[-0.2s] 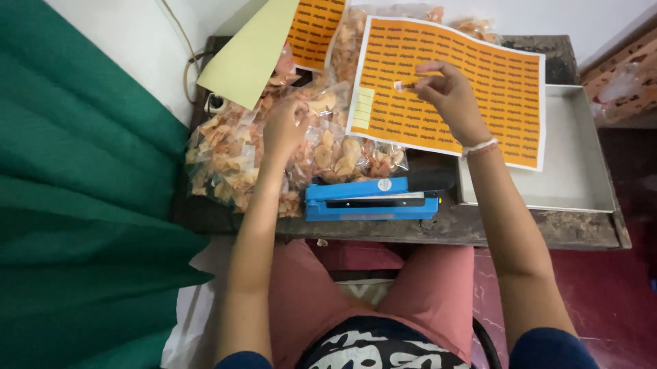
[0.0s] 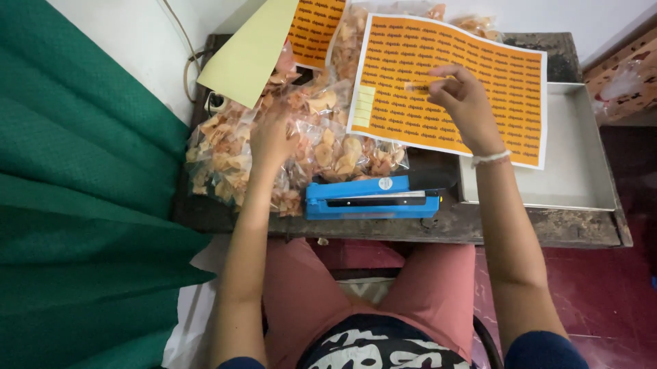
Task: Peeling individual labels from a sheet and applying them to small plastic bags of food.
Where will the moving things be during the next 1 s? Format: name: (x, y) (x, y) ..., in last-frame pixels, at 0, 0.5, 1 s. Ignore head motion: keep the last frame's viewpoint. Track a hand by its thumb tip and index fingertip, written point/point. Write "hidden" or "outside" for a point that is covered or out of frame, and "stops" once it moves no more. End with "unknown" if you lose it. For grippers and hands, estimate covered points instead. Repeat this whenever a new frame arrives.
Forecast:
small orange label: (416, 87) (468, 128) (462, 132)
small clear bag of chips: (299, 138) (298, 148) (301, 154)
left hand: (300, 135)/(293, 112) (298, 159)/(297, 153) (296, 133)/(299, 131)
right hand: (431, 88)/(429, 76) (476, 131)/(479, 114) (472, 136)/(475, 123)

